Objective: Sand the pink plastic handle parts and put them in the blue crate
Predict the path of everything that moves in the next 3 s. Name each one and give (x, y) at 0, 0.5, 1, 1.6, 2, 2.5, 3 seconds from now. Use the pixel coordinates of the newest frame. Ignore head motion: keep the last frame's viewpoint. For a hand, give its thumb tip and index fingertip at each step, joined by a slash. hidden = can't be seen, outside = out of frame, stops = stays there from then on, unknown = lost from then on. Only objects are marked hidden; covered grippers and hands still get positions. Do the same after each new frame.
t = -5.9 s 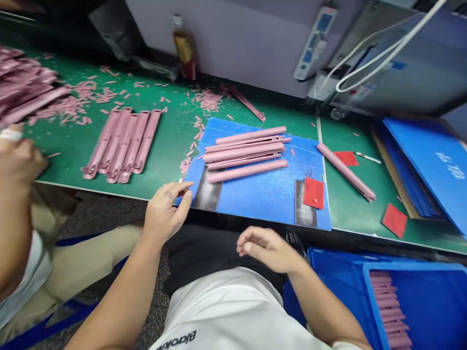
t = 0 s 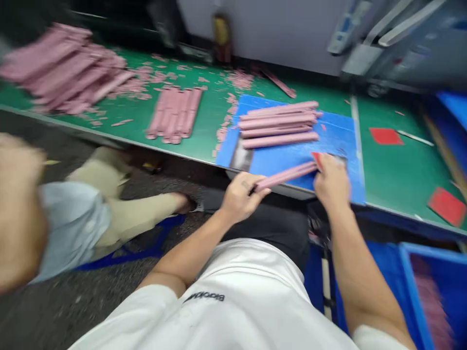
red sandpaper square: (317, 160) (282, 183) (315, 165) (315, 157) (305, 158) (280, 164) (286, 165)
pink plastic handle: (287, 176) (298, 178) (288, 181) (281, 168) (278, 173) (280, 170) (276, 168)
left hand: (271, 191)/(269, 180) (275, 188)/(274, 181) (269, 193)/(268, 184) (260, 181)/(258, 168) (264, 183)/(257, 174) (262, 181)/(256, 173) (256, 179)/(252, 172)
right hand: (310, 180)/(305, 160) (286, 192)/(282, 166) (307, 182)/(299, 162) (318, 172)/(316, 152) (299, 178)/(293, 157) (300, 174)/(288, 154) (304, 169)/(294, 153)

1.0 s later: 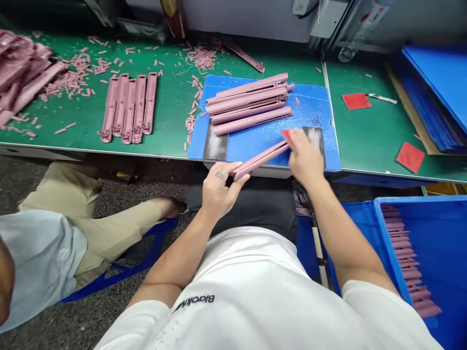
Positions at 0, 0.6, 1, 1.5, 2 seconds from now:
red sandpaper square: (289, 137) (289, 130) (278, 132) (254, 144) (261, 144)
pink plastic handle: (263, 158) (254, 147) (251, 152) (253, 149) (250, 149)
left hand: (245, 176)/(242, 166) (235, 165)/(231, 152) (238, 167)/(231, 158) (236, 164)/(230, 158) (230, 164)/(226, 158)
right hand: (284, 156)/(273, 137) (295, 146)/(289, 125) (276, 155)/(266, 133) (277, 150)/(261, 132) (280, 144)/(267, 129)

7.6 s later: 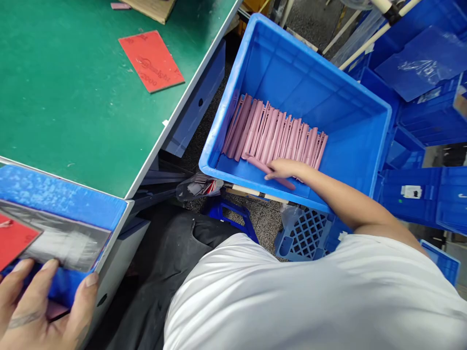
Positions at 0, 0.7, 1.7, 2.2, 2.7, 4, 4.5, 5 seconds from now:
pink plastic handle: (270, 172) (248, 170) stops
pink plastic handle: hidden outside hidden hidden (254, 134) hidden hidden hidden
pink plastic handle: hidden hidden outside outside outside outside outside (120, 193)
right hand: (267, 180)/(270, 175) (243, 137)/(254, 147) unknown

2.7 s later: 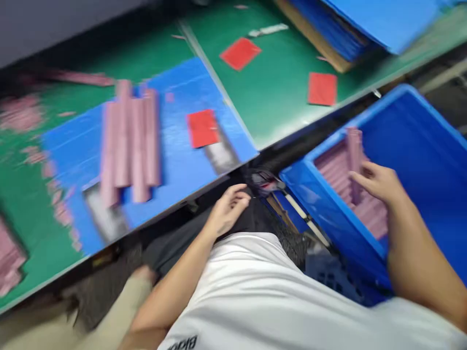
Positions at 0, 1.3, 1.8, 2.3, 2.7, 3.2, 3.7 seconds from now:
pink plastic handle: (355, 165) hidden hidden hidden (317, 190) stops
pink plastic handle: (152, 138) (153, 136) (157, 119) (299, 142) (357, 219) (348, 232) (349, 234)
left hand: (249, 200)/(247, 189) (195, 159)/(188, 148) (148, 153)/(156, 143) (232, 189)/(231, 166) (270, 198)/(272, 189) (273, 194)/(274, 185) (268, 194)/(268, 186)

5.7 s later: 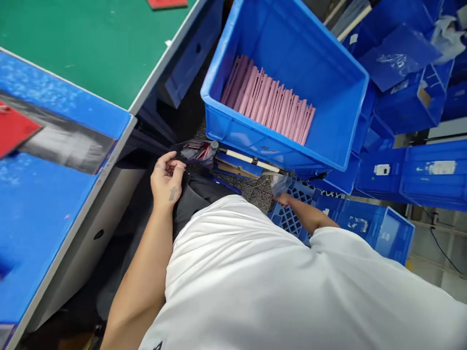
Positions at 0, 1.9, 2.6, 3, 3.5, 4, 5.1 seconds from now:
black air blow gun: hidden (388, 149) (300, 96) (290, 92) (275, 86) (284, 111) (312, 88)
left hand: (182, 165)/(174, 153) (194, 172)/(174, 161) (208, 158)/(206, 148) (203, 154)/(205, 146) (202, 151)/(205, 144) (202, 152)/(204, 145) (198, 149)/(199, 145)
right hand: (271, 197)/(274, 198) (401, 151)/(397, 138) (303, 90)/(310, 91) unknown

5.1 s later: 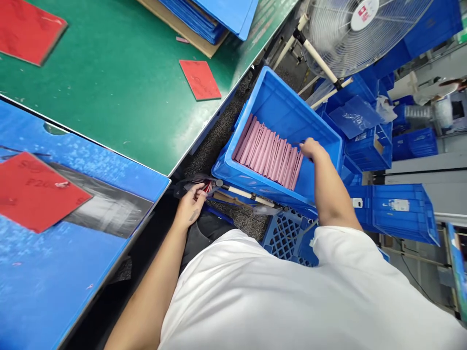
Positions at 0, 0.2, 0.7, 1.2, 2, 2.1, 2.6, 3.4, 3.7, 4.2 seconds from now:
black air blow gun: (302, 147) (294, 144) (290, 175) (297, 145) (305, 139) (305, 143) (271, 140) (349, 164) (356, 172) (358, 175)
blue plastic divider sheet: (232, 14) (232, 14) (232, 14) (232, 14) (232, 14) (232, 14) (232, 14) (232, 14) (232, 14) outside
right hand: (289, 143)/(298, 146) (287, 147)/(292, 150) (286, 177)/(291, 179) (295, 146)/(301, 144) (298, 138)/(302, 141) (303, 144)/(305, 147) (267, 144)/(270, 144) (343, 162)/(347, 163) (363, 158)/(363, 151) (207, 17)/outside

